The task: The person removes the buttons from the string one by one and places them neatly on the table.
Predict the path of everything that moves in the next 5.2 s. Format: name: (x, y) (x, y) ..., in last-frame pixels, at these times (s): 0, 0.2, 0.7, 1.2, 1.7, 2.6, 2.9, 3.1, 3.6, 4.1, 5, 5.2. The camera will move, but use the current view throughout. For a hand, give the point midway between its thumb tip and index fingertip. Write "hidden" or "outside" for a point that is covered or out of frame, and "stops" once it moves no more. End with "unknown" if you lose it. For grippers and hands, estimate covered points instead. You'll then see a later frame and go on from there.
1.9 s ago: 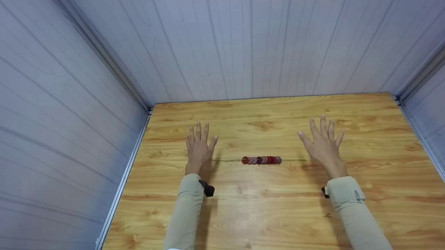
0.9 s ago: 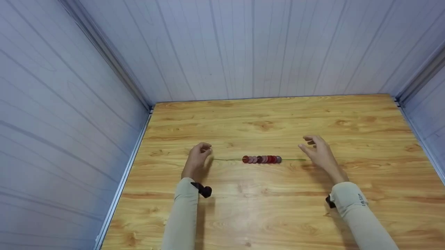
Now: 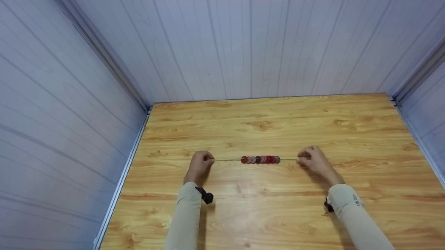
left hand: (212, 159) (211, 159) (209, 156) (203, 152) (201, 150) (205, 154) (207, 156) (208, 156) (210, 154) stops
right hand: (296, 157) (297, 158) (298, 157) (301, 152) (301, 151) (302, 156) (301, 157) (300, 157) (302, 154) (299, 151) (283, 153) (281, 153)

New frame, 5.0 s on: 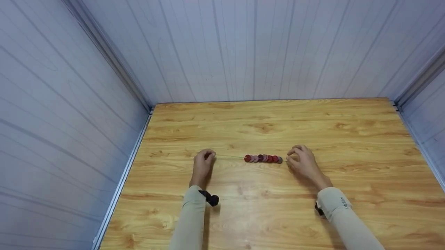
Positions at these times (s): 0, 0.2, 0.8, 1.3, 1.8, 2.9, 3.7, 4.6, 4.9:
gray round button: (280, 160) (280, 160) (280, 160) (281, 159) (282, 159) (289, 158) (296, 158) (304, 158) (306, 158)
right hand: (285, 155) (283, 156) (278, 158) (276, 158) (277, 159) (287, 158) (293, 158) (302, 157) (304, 157)

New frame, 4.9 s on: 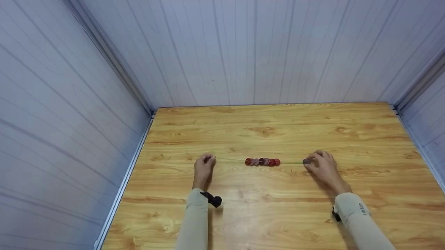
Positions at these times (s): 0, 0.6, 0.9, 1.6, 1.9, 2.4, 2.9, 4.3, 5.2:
gray round button: (307, 161) (308, 161) (308, 161) (310, 161) (308, 162) (298, 160) (282, 163) (253, 178) (247, 181)
right hand: (305, 161) (306, 161) (307, 161) (308, 160) (306, 160) (295, 160) (278, 163) (250, 177) (245, 180)

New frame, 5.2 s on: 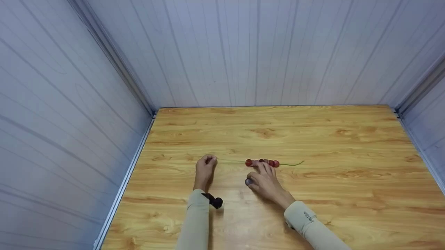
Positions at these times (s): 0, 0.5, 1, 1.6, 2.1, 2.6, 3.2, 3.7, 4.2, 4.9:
pinkish-red round button: (276, 164) (276, 164) (276, 164) (276, 164) (276, 164) (277, 163) (277, 163) (279, 163) (282, 163) (289, 163)
right hand: (245, 181) (245, 181) (249, 173) (262, 164) (271, 163) (273, 162) (273, 162) (275, 162) (280, 162) (286, 162)

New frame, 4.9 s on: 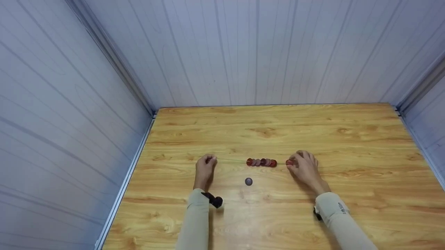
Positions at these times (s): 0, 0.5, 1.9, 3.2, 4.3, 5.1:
pinkish-red round button: (289, 162) (294, 162) (305, 161) (310, 162) (315, 162) (311, 162)
right hand: (287, 162) (291, 161) (302, 160) (308, 161) stops

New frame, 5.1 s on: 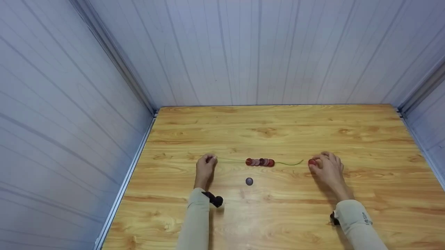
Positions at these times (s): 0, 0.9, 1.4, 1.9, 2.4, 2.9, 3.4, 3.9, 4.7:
pinkish-red round button: (312, 162) (299, 163) (285, 166) (272, 172) (261, 180) (252, 188) (249, 191) stops
right hand: (310, 161) (295, 162) (282, 165) (270, 171) (258, 179) (249, 187) (246, 190) stops

